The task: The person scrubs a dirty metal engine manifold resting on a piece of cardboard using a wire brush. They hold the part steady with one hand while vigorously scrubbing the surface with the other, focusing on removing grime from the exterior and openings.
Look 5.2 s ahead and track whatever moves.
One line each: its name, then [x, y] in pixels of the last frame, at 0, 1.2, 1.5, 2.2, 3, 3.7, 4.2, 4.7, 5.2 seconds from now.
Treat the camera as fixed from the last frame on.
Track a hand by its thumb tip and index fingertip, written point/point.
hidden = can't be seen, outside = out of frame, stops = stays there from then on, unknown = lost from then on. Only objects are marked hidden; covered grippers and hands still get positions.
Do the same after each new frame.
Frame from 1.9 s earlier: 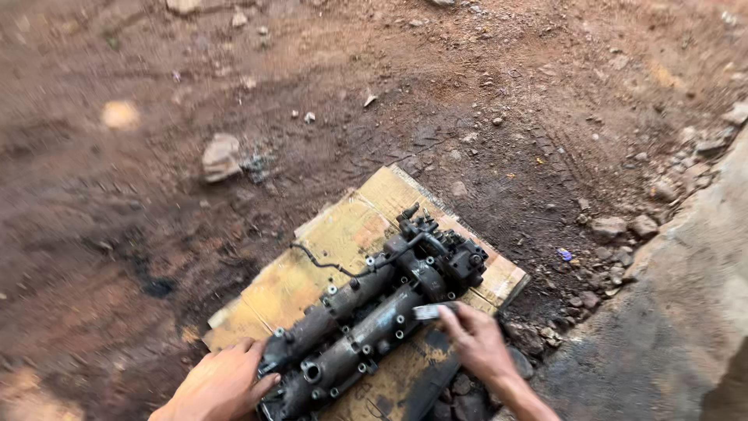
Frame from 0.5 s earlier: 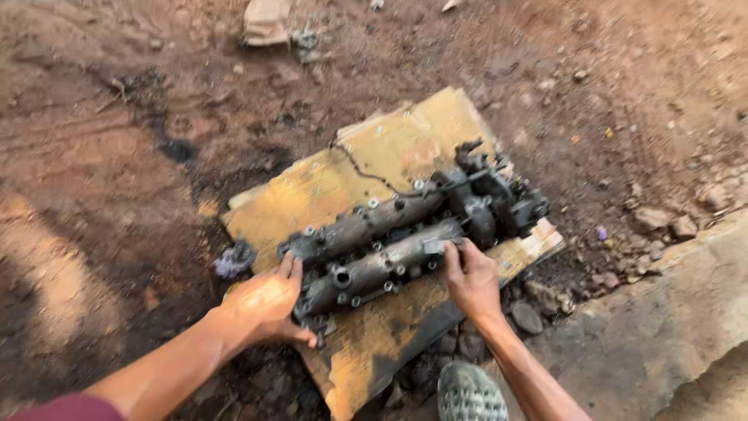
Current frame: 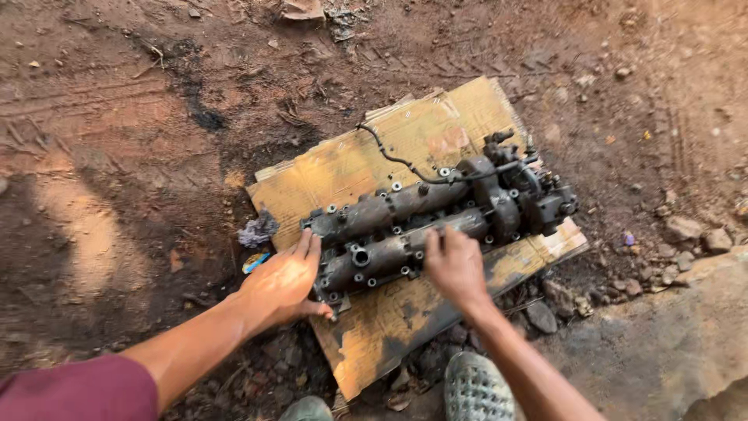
small wire brush: [437, 237] [399, 237] [410, 235] [408, 234] [417, 228] [388, 235] [418, 229] [415, 245] [422, 255]
right hand: [436, 231]/[444, 246] [398, 234]/[409, 243] [413, 228]/[419, 237] [416, 223]/[429, 229] [418, 219]/[432, 224] [397, 214]/[412, 218] [424, 221]/[439, 233] [410, 246]/[420, 260] [417, 253]/[414, 262]

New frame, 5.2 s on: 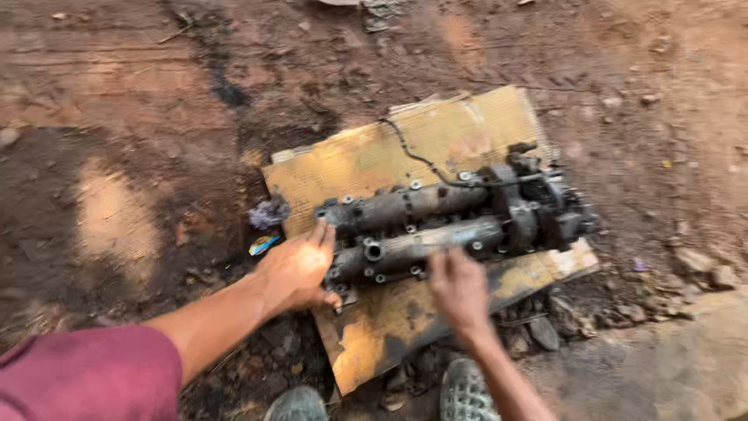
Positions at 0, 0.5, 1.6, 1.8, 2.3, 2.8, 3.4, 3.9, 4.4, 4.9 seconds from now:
small wire brush: [439, 250] [422, 247] [426, 236] [414, 235] [407, 221] [455, 234] [510, 222] [498, 219] [476, 231] [450, 238]
left hand: [335, 304]/[325, 220] [334, 295]/[321, 214] [331, 298]/[322, 215] [330, 299]/[322, 214] [332, 296]/[325, 214] [319, 298]/[320, 214] [324, 302]/[317, 211] stops
right hand: [435, 247]/[430, 256] [422, 244]/[418, 251] [421, 237]/[424, 251] [415, 231]/[432, 246] [417, 215]/[429, 230] [446, 234]/[457, 249] [510, 225]/[508, 236] [484, 226]/[477, 231] [462, 240]/[455, 243] [461, 235]/[465, 238]

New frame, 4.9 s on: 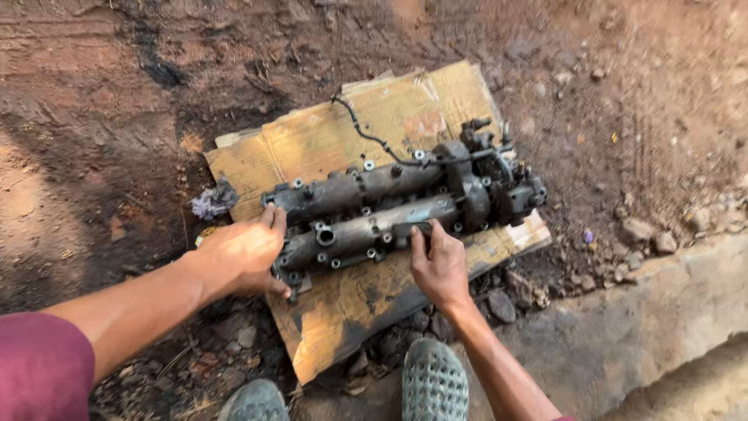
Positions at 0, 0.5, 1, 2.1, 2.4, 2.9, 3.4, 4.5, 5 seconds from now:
small wire brush: [413, 229] [423, 219] [399, 220] [386, 221] [392, 222] [385, 218] [391, 213] [346, 218] [434, 177]
right hand: [422, 226]/[427, 228] [417, 218]/[423, 227] [411, 204]/[423, 213] [376, 220]/[390, 231] [381, 236]/[389, 247] [372, 225]/[383, 235] [378, 217]/[390, 227] [366, 200]/[382, 209] [428, 181]/[424, 186]

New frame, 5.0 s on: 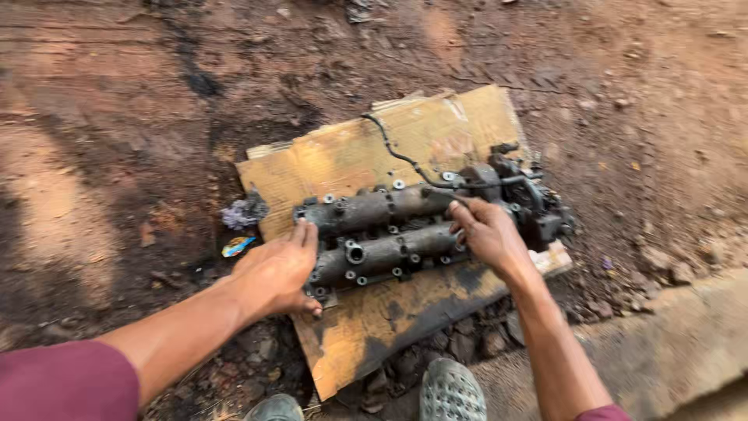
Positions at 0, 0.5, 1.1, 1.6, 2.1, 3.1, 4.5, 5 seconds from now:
small wire brush: [458, 202] [465, 219] [451, 233] [453, 225] [422, 231] [444, 212] [441, 227] [415, 234]
left hand: [315, 316]/[304, 220] [313, 316]/[302, 220] [308, 317]/[301, 222] [312, 315]/[303, 221] [313, 314]/[302, 219] [309, 310]/[300, 219] [314, 299]/[299, 217] [315, 302]/[298, 219]
right hand: [453, 207]/[447, 211] [466, 217]/[470, 231] [447, 229]/[457, 237] [449, 223]/[453, 231] [419, 222]/[436, 225] [436, 210]/[442, 215] [435, 223]/[435, 224] [408, 237]/[406, 236]

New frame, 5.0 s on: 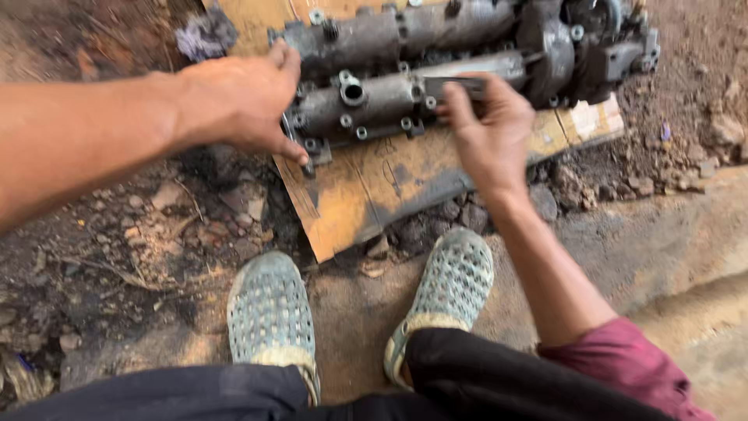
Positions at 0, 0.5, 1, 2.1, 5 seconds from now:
small wire brush: [453, 88] [431, 112] [404, 116] [400, 117] hidden
left hand: [300, 164]/[285, 40] [301, 167]/[277, 36] [306, 151]/[266, 68] [303, 158]/[278, 49] unknown
right hand: [443, 90]/[440, 90] [417, 110]/[420, 105] [401, 118]/[403, 111] [395, 123]/[398, 119] unknown

